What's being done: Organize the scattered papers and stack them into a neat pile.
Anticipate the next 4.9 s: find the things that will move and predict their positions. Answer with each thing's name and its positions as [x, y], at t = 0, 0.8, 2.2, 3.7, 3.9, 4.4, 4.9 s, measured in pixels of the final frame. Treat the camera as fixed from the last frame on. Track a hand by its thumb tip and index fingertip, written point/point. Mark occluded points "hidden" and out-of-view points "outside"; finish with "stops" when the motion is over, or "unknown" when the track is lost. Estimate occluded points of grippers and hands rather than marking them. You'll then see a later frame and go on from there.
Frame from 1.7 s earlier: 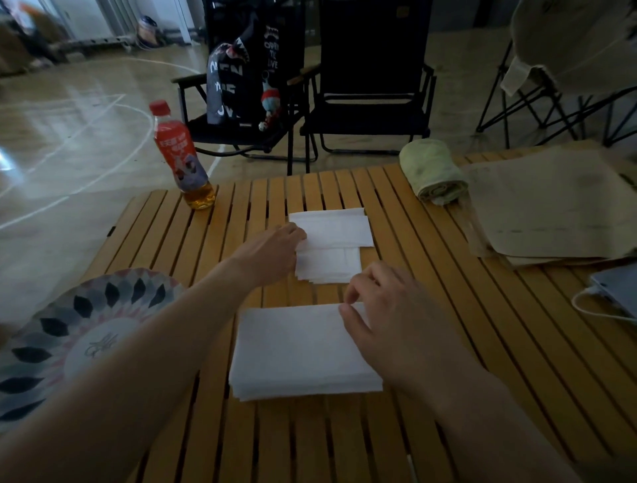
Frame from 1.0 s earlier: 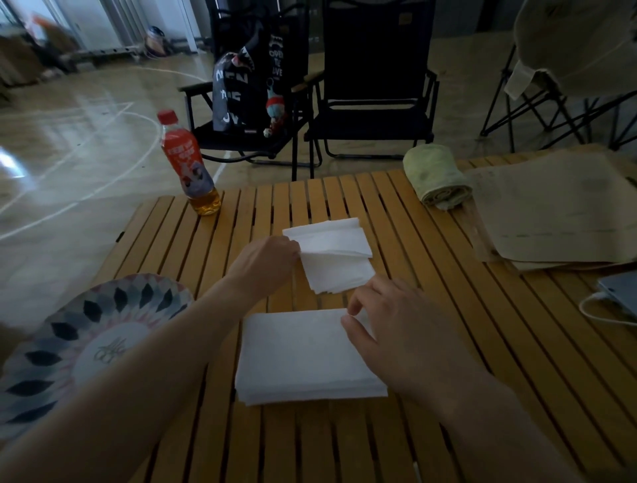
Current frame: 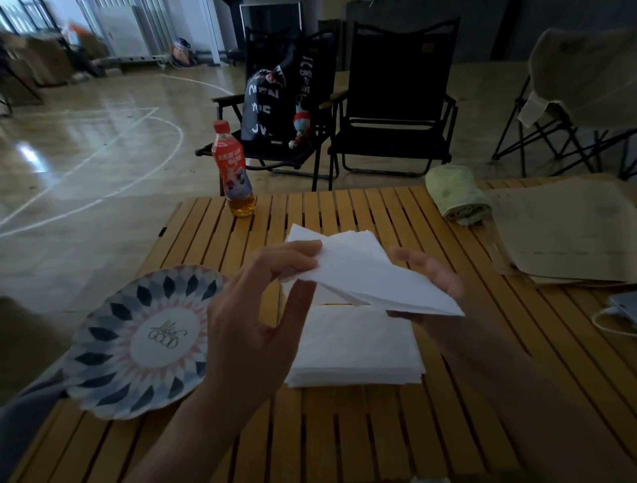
white tissue sheet: [370, 277] [370, 311] [360, 332] [354, 339] stops
white tissue sheet: [333, 295] hidden [470, 303] [443, 287] [443, 287] [479, 282] [387, 314]
left hand: [309, 279]/[306, 257] [314, 283]/[311, 265] [310, 293]/[313, 287] [317, 314]/[319, 309] [317, 315]/[321, 310] [327, 302]/[327, 295] [370, 320]/[319, 242]
right hand: [385, 303]/[389, 257] [403, 279]/[400, 260] [385, 306]/[387, 299] [463, 314]/[472, 298] [467, 309]/[473, 305] [486, 242]/[475, 252] [437, 258]/[404, 268]

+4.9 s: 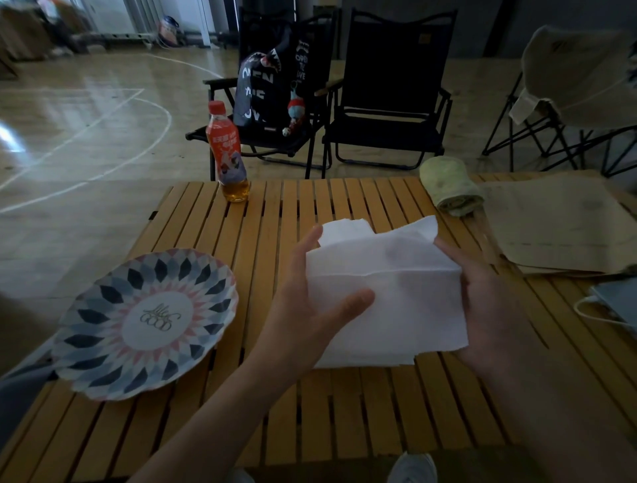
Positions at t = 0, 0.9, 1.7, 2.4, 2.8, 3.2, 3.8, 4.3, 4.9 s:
white tissue sheet: [388, 294] [353, 285] [348, 303] [354, 294] [345, 320] stops
white tissue sheet: [346, 230] [346, 230] [346, 230] [346, 230] [346, 230] [346, 230] [355, 252] [370, 256] [390, 243]
left hand: [371, 300]/[320, 224] [310, 268]/[313, 248] [307, 268]/[307, 263] [314, 264]/[311, 261] [312, 284]/[308, 285] [312, 302]/[312, 282] [329, 319]/[327, 293] [327, 317]/[327, 291] [333, 296]/[331, 287]
right hand: [435, 242]/[402, 252] [388, 274]/[391, 257] [398, 280]/[398, 270] [409, 262]/[409, 254] [371, 293]/[379, 292] [375, 267]/[374, 267] [369, 274]/[378, 289] [393, 298]/[395, 290] [433, 224]/[431, 230]

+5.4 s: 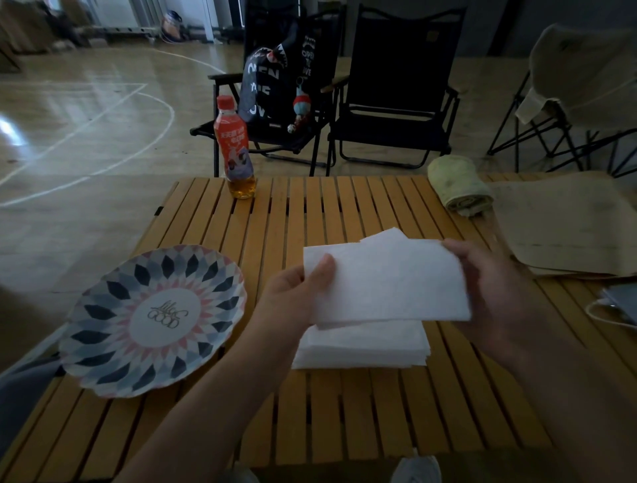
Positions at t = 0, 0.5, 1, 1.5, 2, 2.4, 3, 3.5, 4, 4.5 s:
white tissue sheet: [386, 281] [367, 318] [367, 321] [367, 321] [367, 321] [367, 321] hidden hidden hidden hidden
white tissue sheet: [388, 235] [388, 235] [388, 235] [398, 259] [438, 247] [399, 276] [365, 317] [367, 323] stops
left hand: [330, 261]/[342, 273] [327, 294]/[313, 305] [338, 304]/[335, 293] [343, 310]/[341, 296] [346, 307]/[343, 294] [329, 251]/[316, 240] [320, 288]/[313, 264] [326, 296]/[320, 278] [340, 353]/[347, 298] [347, 350]/[350, 294]
right hand: [449, 236]/[410, 245] [393, 304]/[403, 300] [416, 282]/[416, 267] [414, 287]/[417, 284] [463, 229]/[455, 236] [460, 250]/[420, 246] [386, 298]/[398, 282] [387, 303]/[401, 283] [429, 283]/[438, 275] [421, 297]/[428, 299]

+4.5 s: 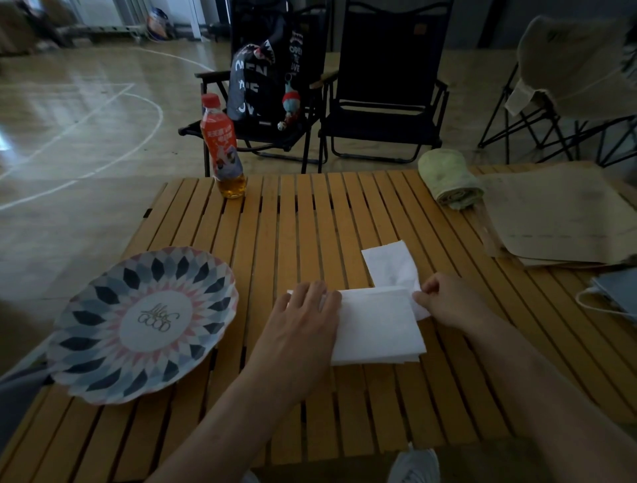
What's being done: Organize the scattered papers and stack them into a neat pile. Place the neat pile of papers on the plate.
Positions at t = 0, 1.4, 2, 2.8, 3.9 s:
thick stack of white tissues: [356, 326] [356, 326] [352, 327] [350, 321] [228, 258]
white tissue sheet: [394, 273] [368, 326] hidden hidden hidden
left hand: [340, 347]/[342, 291] [326, 307]/[316, 274] [336, 319]/[296, 282] [332, 369]/[330, 295] [106, 208]/[209, 249]
right hand: [413, 291]/[420, 293] [391, 299]/[409, 275] [363, 304]/[386, 322] [360, 313]/[366, 312] [275, 243]/[275, 233]

